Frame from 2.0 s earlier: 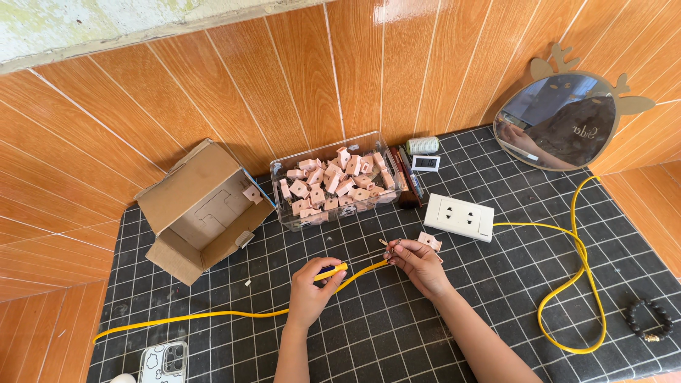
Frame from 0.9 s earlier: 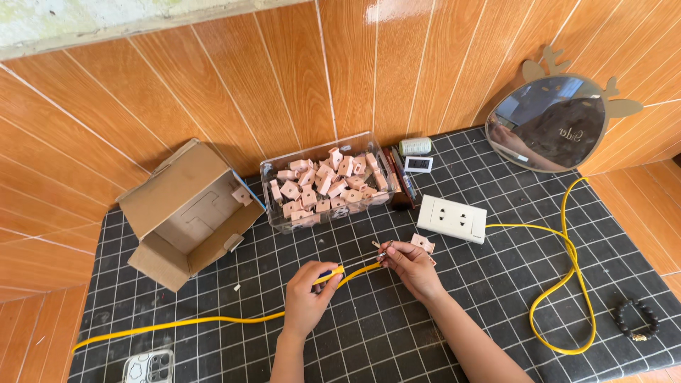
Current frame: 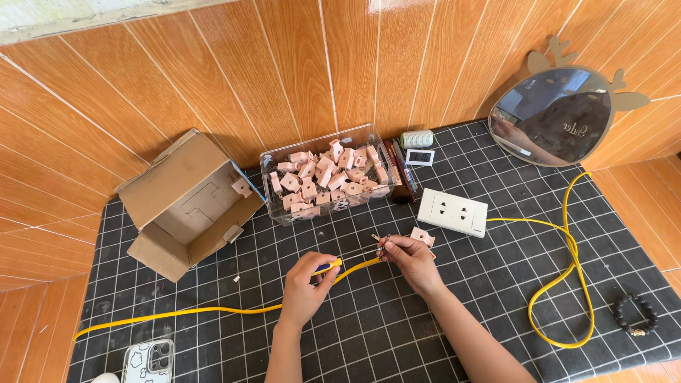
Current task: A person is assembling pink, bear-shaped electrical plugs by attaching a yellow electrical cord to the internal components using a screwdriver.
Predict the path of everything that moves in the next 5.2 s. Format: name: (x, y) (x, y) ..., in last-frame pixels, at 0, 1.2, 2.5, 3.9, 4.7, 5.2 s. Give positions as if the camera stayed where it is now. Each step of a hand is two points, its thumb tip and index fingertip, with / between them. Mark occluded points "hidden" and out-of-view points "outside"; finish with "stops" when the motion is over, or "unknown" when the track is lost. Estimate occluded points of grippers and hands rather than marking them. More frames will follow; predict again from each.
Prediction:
yellow-handled screwdriver: (333, 265) (339, 271) (339, 271) (341, 270) (351, 291) (347, 288)
small metal plug prong: (381, 250) (384, 250) (385, 248) (405, 241) (368, 277) (366, 273)
left hand: (337, 270)/(337, 261) (335, 261)/(343, 269) (350, 273)/(346, 269) (351, 275)/(346, 266) (359, 276)/(368, 266) (356, 272)/(359, 269)
right hand: (387, 245)/(380, 242) (386, 247)/(380, 242) (391, 243)/(382, 246) (413, 230)/(413, 231) (370, 278)/(362, 276) (371, 269)/(364, 271)

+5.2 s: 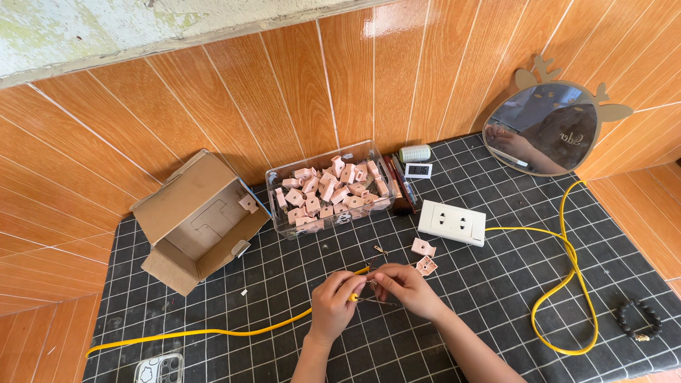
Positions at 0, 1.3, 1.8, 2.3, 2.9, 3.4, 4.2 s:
pink plug half with prongs: (422, 248) (415, 246) (376, 268) (374, 282) (375, 285) (375, 282) (374, 288)
left hand: (360, 281)/(363, 278) (351, 277)/(352, 270) (353, 279)/(355, 272) (360, 282)/(363, 276) (363, 285)/(367, 279) stops
right hand: (375, 278)/(369, 281) (412, 250)/(414, 235) (382, 257)/(364, 267) (371, 293)/(360, 285) (369, 289)/(361, 291) (368, 288)/(360, 292) (372, 295)/(364, 298)

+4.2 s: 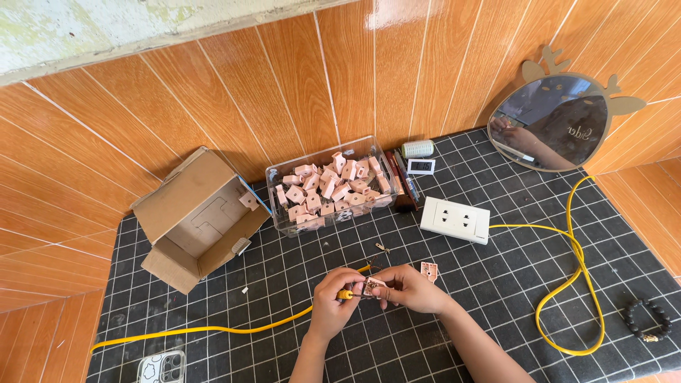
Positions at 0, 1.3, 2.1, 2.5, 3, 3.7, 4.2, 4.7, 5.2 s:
yellow-handled screwdriver: (346, 295) (345, 293) (337, 285) (345, 269) (355, 273) stops
pink plug half with prongs: (373, 286) (374, 285) (378, 272) (400, 244) (399, 241) (396, 244) stops
left hand: (362, 284)/(364, 280) (361, 282)/(363, 278) (352, 276)/(347, 268) (352, 277)/(343, 270) (355, 278)/(354, 271) (352, 279)/(353, 272) (354, 279)/(351, 273) (356, 279)/(354, 271) (355, 278)/(358, 271)
right hand: (371, 293)/(363, 296) (370, 293)/(367, 299) (375, 279)/(369, 281) (400, 246)/(390, 247) (398, 244)/(391, 244) (395, 247)/(389, 245) stops

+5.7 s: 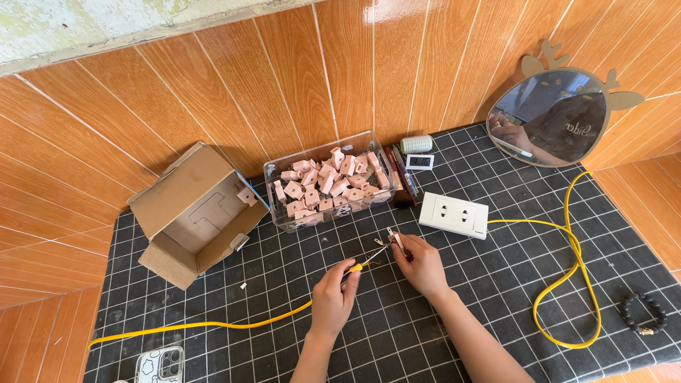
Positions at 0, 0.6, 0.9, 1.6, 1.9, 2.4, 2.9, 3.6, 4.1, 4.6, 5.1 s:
yellow-handled screwdriver: (355, 268) (355, 270) (355, 269) (359, 267) (355, 269) (353, 269) (327, 259) (330, 282) (334, 287) stops
pink plug half with prongs: (397, 242) (397, 241) (395, 242) (397, 242) (395, 243) (395, 240) (399, 240) (397, 245) (379, 268) stops
small metal plug prong: (379, 242) (379, 242) (379, 242) (379, 242) (379, 242) (379, 242) (379, 242) (374, 235) (358, 267) (357, 271) (359, 274)
left hand: (358, 274)/(355, 263) (355, 272)/(357, 265) (353, 273)/(352, 262) (356, 274)/(360, 266) (358, 274)/(356, 265) (354, 274)/(357, 263) (326, 263)/(330, 252) (347, 268)/(352, 259) (355, 270)/(358, 265) (352, 273)/(354, 270) (357, 275)/(361, 274)
right hand: (395, 245)/(392, 237) (394, 246)/(391, 238) (394, 246)/(391, 238) (395, 246)/(394, 247) (394, 247)/(392, 241) (395, 247)/(392, 237) (400, 240)/(390, 239) (399, 243)/(384, 242) (376, 266)/(362, 269) (376, 264)/(371, 275) (378, 262)/(374, 273)

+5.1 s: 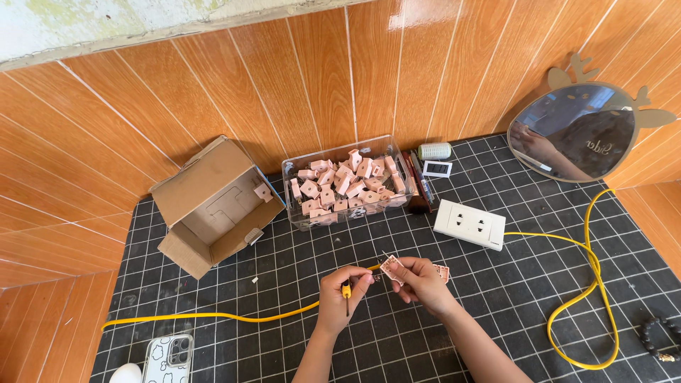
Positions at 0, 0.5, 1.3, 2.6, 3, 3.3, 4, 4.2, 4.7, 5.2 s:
yellow-handled screwdriver: (346, 290) (349, 295) (349, 294) (321, 258) (340, 260) (339, 264) (361, 272) (358, 271) (362, 272) (365, 270)
pink plug half with prongs: (393, 268) (393, 275) (391, 283) (404, 262) (404, 260) (407, 255) (407, 252) stops
left hand: (371, 278)/(374, 277) (374, 281)/(376, 279) (376, 282)/(381, 279) (330, 261)/(327, 244) (343, 268)/(335, 248) (335, 267)/(340, 258) (365, 276)/(362, 269) (360, 271)/(360, 271) (365, 275)/(362, 265) (364, 273)/(366, 268)
right hand: (391, 266)/(386, 277) (396, 267)/(393, 285) (389, 281)/(391, 294) (399, 261)/(393, 259) (402, 259)/(394, 256) (404, 254)/(398, 250) (404, 253)/(402, 243) stops

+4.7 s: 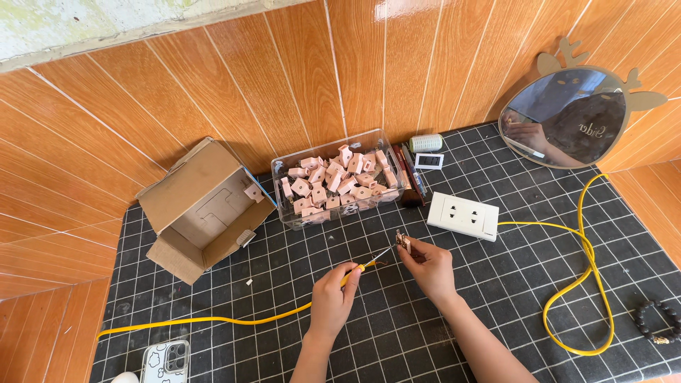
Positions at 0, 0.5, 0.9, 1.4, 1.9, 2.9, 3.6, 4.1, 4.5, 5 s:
yellow-handled screwdriver: (358, 270) (360, 268) (356, 270) (359, 267) (361, 267) (341, 260) (322, 259) (322, 262) stops
pink plug half with prongs: (404, 244) (404, 245) (403, 246) (403, 246) (402, 246) (406, 245) (417, 261) (424, 268) (426, 260) (408, 275)
pink plug cover half: (437, 280) (437, 280) (437, 280) (437, 280) (437, 280) (437, 280) (437, 280) (437, 280) (414, 267) (394, 282)
left hand: (360, 274)/(357, 264) (358, 272)/(361, 267) (354, 271)/(353, 259) (356, 273)/(359, 267) (354, 273)/(361, 265) (340, 267)/(342, 254) (322, 264)/(323, 253) (324, 263)/(324, 254) (343, 266)/(343, 256) (394, 296)/(388, 279)
right hand: (401, 248)/(400, 236) (400, 249)/(398, 239) (400, 250)/(398, 240) (400, 250)/(398, 241) (400, 251)/(396, 244) (403, 250)/(400, 245) (413, 263)/(412, 268) (419, 269)/(418, 270) (421, 264)/(413, 264) (411, 275)/(403, 283)

